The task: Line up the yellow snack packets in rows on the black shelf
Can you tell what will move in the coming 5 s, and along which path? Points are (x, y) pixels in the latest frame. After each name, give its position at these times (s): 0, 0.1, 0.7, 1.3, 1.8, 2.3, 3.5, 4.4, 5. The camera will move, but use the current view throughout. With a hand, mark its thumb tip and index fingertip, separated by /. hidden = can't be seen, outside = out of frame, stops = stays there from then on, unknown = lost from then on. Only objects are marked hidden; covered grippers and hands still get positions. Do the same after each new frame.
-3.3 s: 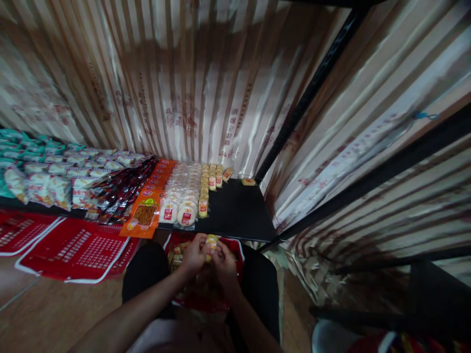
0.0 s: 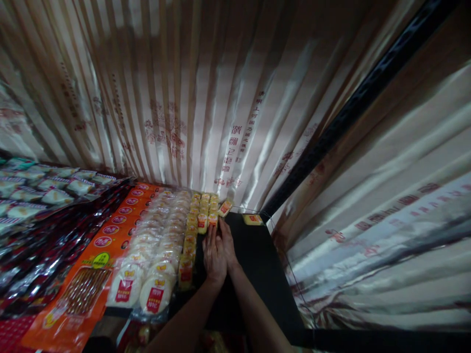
left hand: (216, 238)/(216, 227) (217, 239)/(216, 228) (218, 241)/(218, 230) (219, 241)/(218, 230) (218, 242)/(217, 230) (221, 247)/(224, 237) outside outside outside
right hand: (220, 234)/(217, 220) (225, 230)/(223, 217) (225, 213)/(225, 204) (225, 215)/(222, 203) (227, 216)/(223, 205) (239, 240)/(236, 230) outside outside outside/(230, 351)

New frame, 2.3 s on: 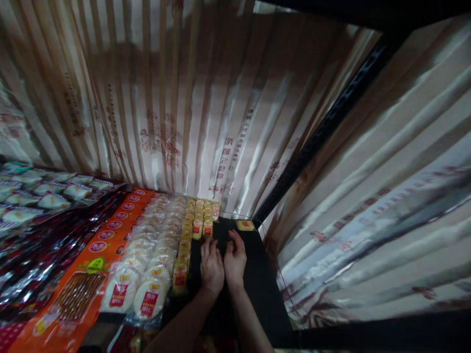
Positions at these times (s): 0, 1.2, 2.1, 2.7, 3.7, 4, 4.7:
yellow snack packet: hidden hidden hidden outside (227, 298) (232, 277) (222, 218)
left hand: (215, 251)/(218, 242) outside outside outside (220, 295)/(222, 293) (224, 271)/(229, 269) (227, 230)/(224, 223)
right hand: (232, 243)/(229, 234) outside outside outside/(222, 350) (240, 312)/(233, 301) (231, 287)/(228, 277) (223, 225)/(222, 225)

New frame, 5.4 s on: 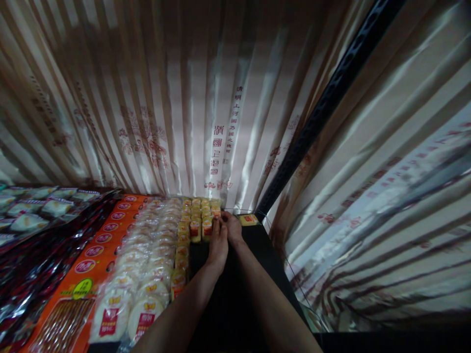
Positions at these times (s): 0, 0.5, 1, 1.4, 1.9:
right hand: (217, 217)/(217, 217) (220, 221)/(219, 213) (219, 216)/(216, 208) (216, 214)/(214, 206) (218, 215)/(219, 208)

